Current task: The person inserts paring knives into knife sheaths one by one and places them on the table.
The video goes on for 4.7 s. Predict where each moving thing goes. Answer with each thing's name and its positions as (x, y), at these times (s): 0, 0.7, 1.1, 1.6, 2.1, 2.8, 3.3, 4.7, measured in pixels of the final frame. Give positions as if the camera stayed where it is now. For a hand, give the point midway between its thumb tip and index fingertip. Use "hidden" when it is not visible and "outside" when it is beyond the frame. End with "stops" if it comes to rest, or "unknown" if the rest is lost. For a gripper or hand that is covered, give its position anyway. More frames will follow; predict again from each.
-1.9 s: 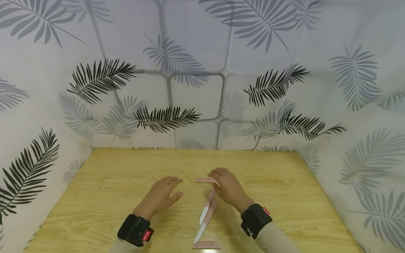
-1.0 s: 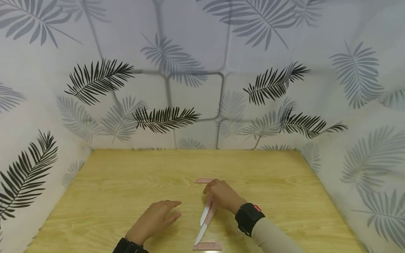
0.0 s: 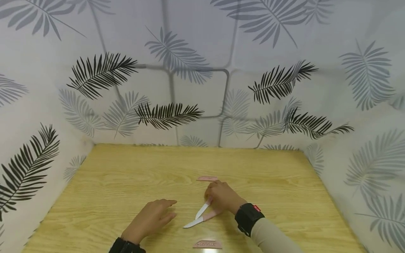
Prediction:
paring knife with pink handle: (208, 202) (208, 201) (207, 200) (207, 200) (208, 200) (211, 191) (216, 191) (225, 199)
left hand: (180, 202) (179, 202) (176, 202) (169, 202) (171, 202) (176, 199) (180, 199) (208, 179)
right hand: (206, 202) (209, 194) (209, 193) (211, 194) (213, 193) (216, 189) (221, 189) (228, 198)

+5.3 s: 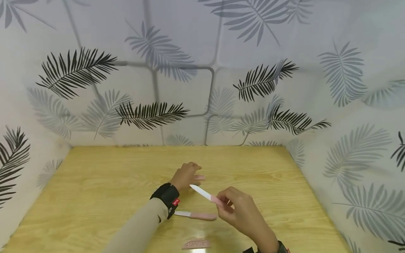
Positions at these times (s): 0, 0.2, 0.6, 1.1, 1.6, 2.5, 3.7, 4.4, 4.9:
paring knife with pink handle: (214, 200) (215, 199) (216, 202) (214, 202) (213, 205) (208, 208) stops
pink knife sheath: (196, 178) (196, 178) (197, 178) (197, 178) (197, 179) (193, 181) (183, 180) (174, 187) (173, 191)
left hand: (202, 173) (203, 173) (202, 173) (201, 177) (201, 176) (198, 176) (188, 177) (181, 183) (179, 187)
right hand: (217, 198) (219, 198) (220, 199) (219, 200) (217, 202) (212, 205) stops

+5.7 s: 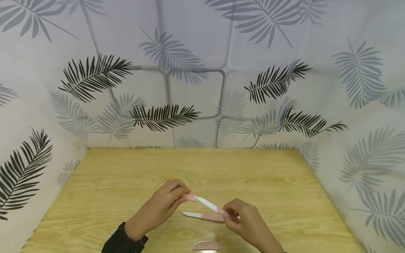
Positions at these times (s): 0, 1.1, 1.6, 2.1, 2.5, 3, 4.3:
paring knife with pink handle: (220, 211) (220, 213) (220, 212) (217, 210) (216, 208) (214, 207) (212, 207)
pink knife sheath: (186, 195) (188, 199) (190, 201) (191, 200) (194, 201) (197, 201) (199, 201)
left hand: (191, 192) (195, 195) (198, 198) (199, 198) (201, 198) stops
right hand: (223, 207) (224, 209) (224, 208) (220, 207) (219, 205) (216, 204) (216, 203)

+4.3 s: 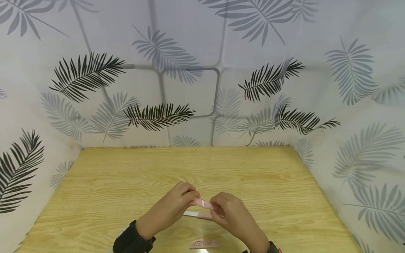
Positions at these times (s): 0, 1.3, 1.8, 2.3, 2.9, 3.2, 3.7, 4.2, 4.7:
paring knife with pink handle: (208, 205) (235, 202) (251, 213) (254, 219) stops
pink knife sheath: (195, 200) (222, 191) (239, 199) (243, 206) stops
left hand: (199, 197) (189, 188) (188, 192) (188, 193) (188, 198) (187, 201) (186, 203) (185, 203) (183, 203)
right hand: (211, 202) (235, 201) (250, 211) (253, 216) (252, 219) (252, 219) (250, 218) (240, 203) (217, 195)

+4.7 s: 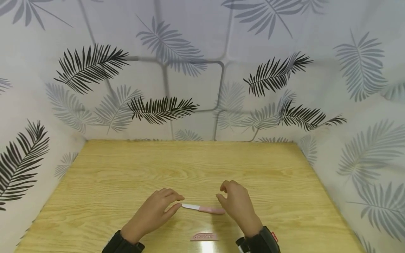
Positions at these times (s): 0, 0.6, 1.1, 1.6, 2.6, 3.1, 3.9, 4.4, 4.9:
paring knife with pink handle: (202, 209) (202, 209) (201, 209) (201, 208) (203, 209) (202, 208) (201, 208) (204, 200) (209, 193)
left hand: (185, 197) (183, 199) (181, 200) (180, 200) (182, 201) (183, 201) (181, 201) (181, 202) (189, 204)
right hand: (219, 190) (202, 200) (203, 200) (203, 205) (203, 204) (203, 204) (203, 205) (205, 196) (210, 189)

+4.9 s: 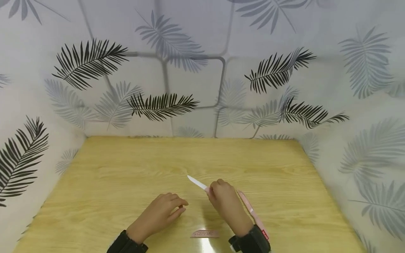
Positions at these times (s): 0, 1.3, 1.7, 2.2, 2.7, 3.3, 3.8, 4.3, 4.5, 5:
pink knife sheath: (205, 233) (205, 233) (205, 233) (208, 232) (208, 232) (207, 233) (207, 234) (203, 229) (200, 225) (191, 199)
left hand: (189, 202) (202, 211) (210, 221) (213, 221) (212, 220) (211, 223) (211, 225) (202, 220) (199, 216) (193, 193)

